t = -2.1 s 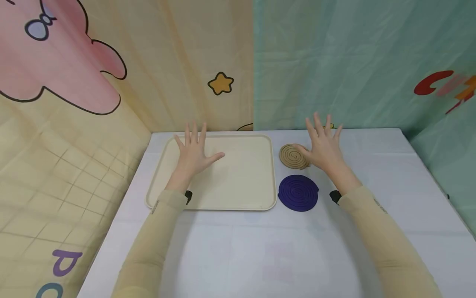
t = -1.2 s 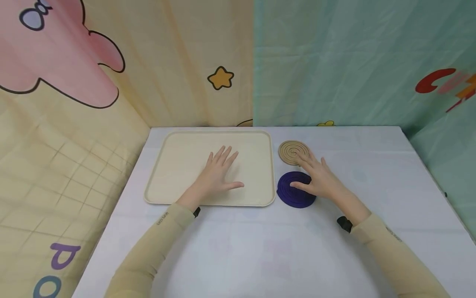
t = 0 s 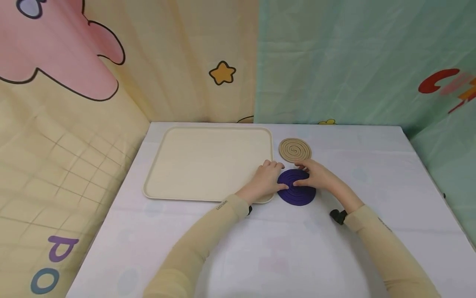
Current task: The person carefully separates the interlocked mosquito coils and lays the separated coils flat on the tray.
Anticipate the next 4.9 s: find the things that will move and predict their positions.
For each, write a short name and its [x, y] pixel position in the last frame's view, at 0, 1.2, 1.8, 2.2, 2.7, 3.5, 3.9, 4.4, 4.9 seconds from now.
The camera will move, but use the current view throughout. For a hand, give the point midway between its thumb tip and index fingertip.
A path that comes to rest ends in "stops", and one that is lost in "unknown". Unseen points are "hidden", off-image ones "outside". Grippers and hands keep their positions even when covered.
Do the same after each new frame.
purple mosquito coil: [297, 187] [297, 186] [292, 162] [272, 152] [265, 159] [261, 171] [256, 169] [257, 176] [252, 170]
purple mosquito coil: [297, 187] [297, 186] [292, 162] [272, 152] [265, 159] [262, 171] [257, 169] [258, 176] [253, 170]
left hand: [286, 177] [293, 176] [283, 153] [266, 147] [259, 153] [259, 164] [252, 163] [256, 171] [250, 166]
right hand: [294, 174] [301, 175] [295, 157] [278, 151] [281, 153] [271, 160] [268, 162] [263, 164] [261, 161]

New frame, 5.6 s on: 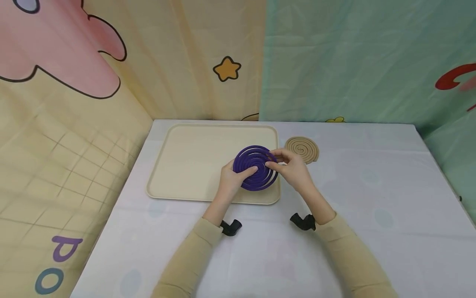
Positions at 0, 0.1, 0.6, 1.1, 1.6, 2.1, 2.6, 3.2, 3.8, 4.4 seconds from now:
purple mosquito coil: [256, 168] [256, 167] [261, 186] [256, 172] [260, 185] [256, 177] [259, 180] [254, 182] [250, 177] [235, 170]
purple mosquito coil: [257, 168] [257, 166] [262, 185] [258, 171] [262, 184] [258, 177] [261, 179] [257, 181] [253, 175] [263, 164]
left hand: [253, 163] [251, 162] [253, 167] [241, 159] [252, 166] [242, 161] [250, 167] [248, 167] [240, 164] [219, 159]
right hand: [266, 160] [267, 160] [265, 174] [269, 163] [266, 171] [268, 169] [266, 167] [262, 174] [261, 167] [269, 156]

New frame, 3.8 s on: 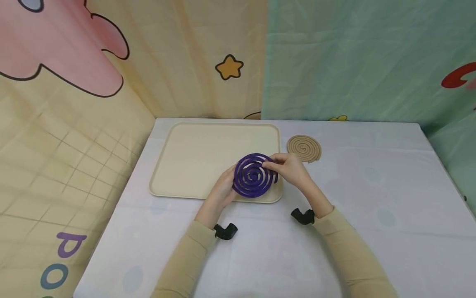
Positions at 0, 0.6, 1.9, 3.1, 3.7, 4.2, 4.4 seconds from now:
purple mosquito coil: [252, 176] [237, 169] [219, 176] stops
purple mosquito coil: [255, 174] [265, 162] [259, 178] stops
left hand: [242, 163] [221, 158] [207, 161] [218, 176] [217, 173] [237, 148] [261, 142]
right hand: [263, 166] [271, 155] [262, 170] [261, 180] [261, 179] [290, 149] [303, 141]

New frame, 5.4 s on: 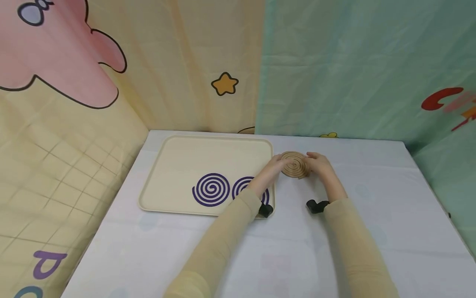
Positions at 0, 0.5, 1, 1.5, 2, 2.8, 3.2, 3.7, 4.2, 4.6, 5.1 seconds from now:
tan mosquito coil: [295, 165] [292, 162] [269, 168] [261, 164] [256, 166] [258, 167] [257, 164] [263, 176] [259, 174] [258, 176] [263, 183]
tan mosquito coil: [295, 165] [292, 162] [269, 168] [261, 164] [256, 166] [258, 167] [257, 164] [265, 176] [261, 174] [259, 176] [265, 182]
left hand: [285, 157] [277, 155] [259, 155] [256, 157] [252, 160] [253, 160] [251, 158] [262, 171] [258, 169] [256, 169] [261, 176]
right hand: [306, 155] [308, 156] [284, 165] [276, 168] [268, 171] [273, 165] [269, 169] [272, 166] [270, 168] [270, 174] [267, 173]

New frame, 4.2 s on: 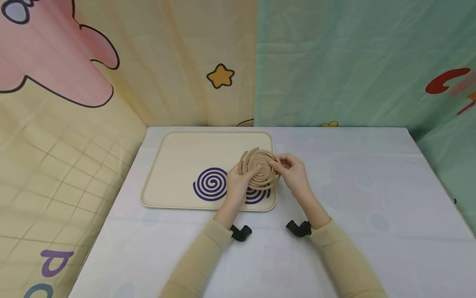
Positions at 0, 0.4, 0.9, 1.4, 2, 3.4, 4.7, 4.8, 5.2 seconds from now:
tan mosquito coil: [259, 168] [257, 170] [263, 177] [258, 169] [262, 185] [257, 178] [251, 176] [250, 173] [233, 168]
tan mosquito coil: [260, 168] [259, 170] [264, 176] [259, 169] [263, 184] [260, 176] [254, 173] [254, 171] [261, 158]
left hand: [257, 163] [256, 164] [261, 170] [255, 165] [262, 179] [248, 165] [237, 160] [233, 159] [215, 157]
right hand: [270, 161] [269, 167] [266, 166] [266, 162] [264, 176] [268, 165] [265, 167] [264, 166] [273, 154]

